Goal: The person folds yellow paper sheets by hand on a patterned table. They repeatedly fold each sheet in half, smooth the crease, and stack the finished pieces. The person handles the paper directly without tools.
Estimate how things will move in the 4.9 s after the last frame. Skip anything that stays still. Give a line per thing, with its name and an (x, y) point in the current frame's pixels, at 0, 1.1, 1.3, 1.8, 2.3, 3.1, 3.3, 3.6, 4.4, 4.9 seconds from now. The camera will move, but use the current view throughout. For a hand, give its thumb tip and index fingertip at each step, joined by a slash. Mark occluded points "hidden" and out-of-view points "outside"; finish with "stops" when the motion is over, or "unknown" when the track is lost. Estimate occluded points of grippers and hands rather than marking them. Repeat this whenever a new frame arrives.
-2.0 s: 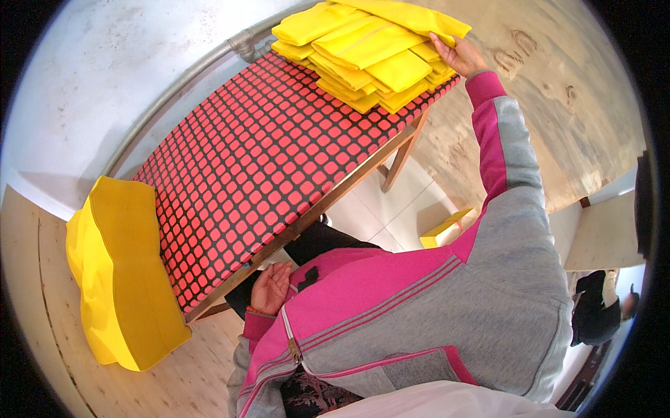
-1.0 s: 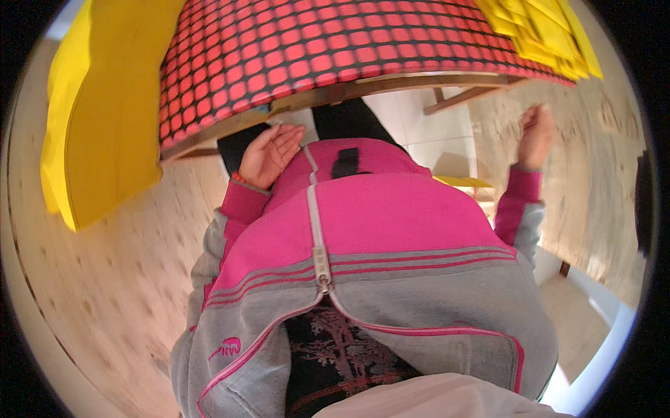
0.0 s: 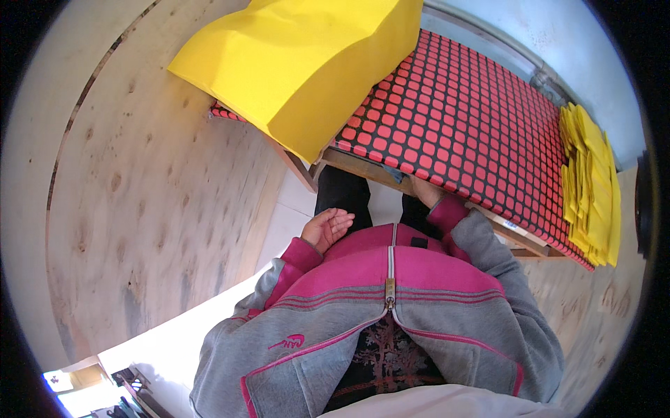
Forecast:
bunch of unfolded yellow paper sheets: (288, 47) (288, 47) (288, 47) (288, 47) (288, 47) (288, 47) (288, 47) (288, 47) (288, 47) (274, 43)
left hand: (330, 209)/(341, 212) (261, 193)/(277, 192) (183, 158)/(212, 149) (239, 77)/(263, 75) (238, 76)/(267, 63) (238, 86)/(261, 68) (237, 83)/(256, 57) (242, 82)/(260, 57) (236, 81)/(259, 66) (227, 89)/(244, 80)
right hand: (412, 168)/(415, 155) (412, 198)/(414, 191) (403, 240)/(411, 229) (313, 96)/(294, 82) (362, 185)/(354, 148) (374, 172)/(363, 138) (341, 145)/(319, 115) (326, 132)/(331, 110) (295, 100)/(280, 89) (288, 94)/(282, 87)

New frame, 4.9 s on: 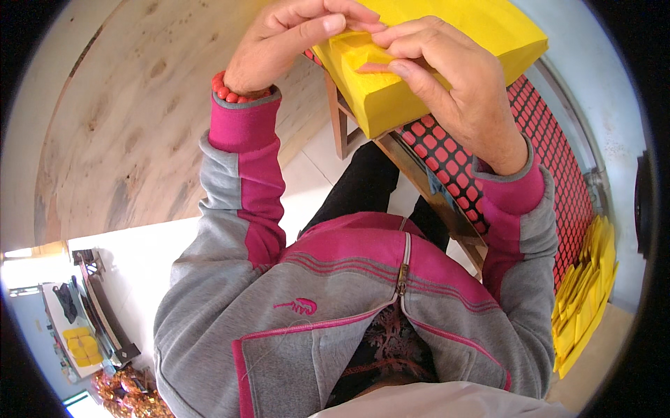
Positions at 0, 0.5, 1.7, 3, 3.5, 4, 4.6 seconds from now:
bunch of unfolded yellow paper sheets: (414, 10) (406, 5) (402, 9) (416, 29) (419, 15) (401, 14) (396, 8)
left hand: (334, 25)/(355, 25) (339, 43)/(354, 36) (339, 54)/(348, 43) (346, 27)/(329, 20) (350, 45)/(373, 48) (346, 31)/(381, 39) (332, 43)/(365, 37)
right hand: (400, 65)/(398, 55) (405, 57)/(409, 48) (404, 62)/(412, 52) (451, 179)/(459, 172) (429, 213)/(436, 207) (429, 109)/(431, 72) (418, 62)/(416, 53)

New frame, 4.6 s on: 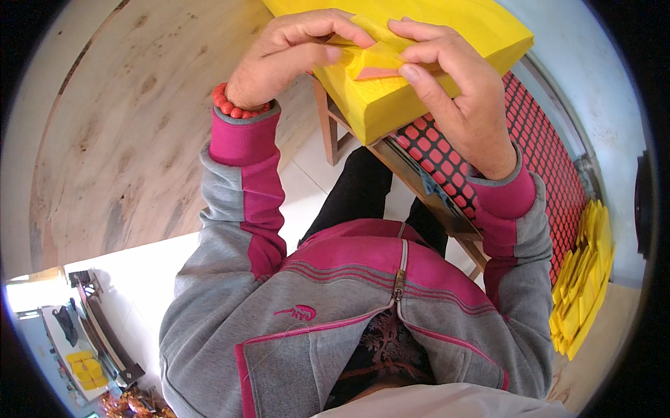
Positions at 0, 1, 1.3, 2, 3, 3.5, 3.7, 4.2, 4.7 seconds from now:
left hand: (326, 52)/(358, 45) (328, 52)/(338, 43) (332, 39)/(336, 32) (325, 59)/(341, 46) (343, 48)/(350, 40) (336, 37)/(341, 31) (335, 52)/(348, 47) (339, 57)/(348, 48) (341, 49)/(347, 49)
right hand: (414, 69)/(411, 60) (407, 70)/(410, 58) (414, 69)/(426, 57) (407, 73)/(413, 60) (412, 65)/(419, 55) (406, 70)/(411, 62) (407, 70)/(412, 61) (404, 71)/(412, 60) (406, 68)/(415, 55)

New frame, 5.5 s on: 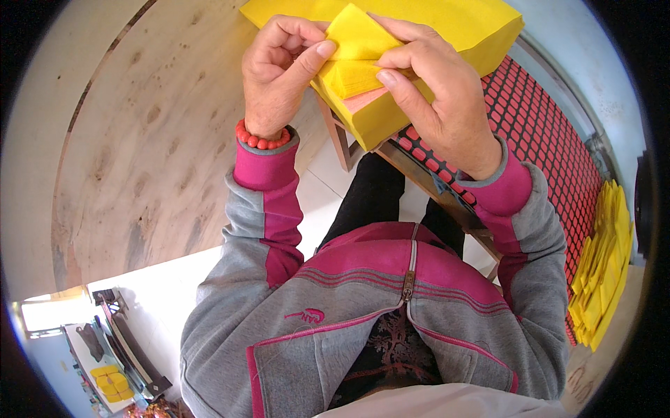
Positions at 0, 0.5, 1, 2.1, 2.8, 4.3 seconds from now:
bunch of unfolded yellow paper sheets: (372, 23) (370, 23) (381, 54) (390, 18) (404, 3) (365, 13)
left hand: (322, 47)/(325, 39) (325, 70)/(332, 58) (304, 38)/(302, 32) (321, 57)/(342, 58) (324, 64)/(346, 62) (323, 71)/(337, 57)
right hand: (388, 73)/(392, 61) (388, 75)/(394, 65) (442, 64)/(437, 39) (449, 179)/(458, 167) (446, 180)/(454, 170) (395, 73)/(395, 64)

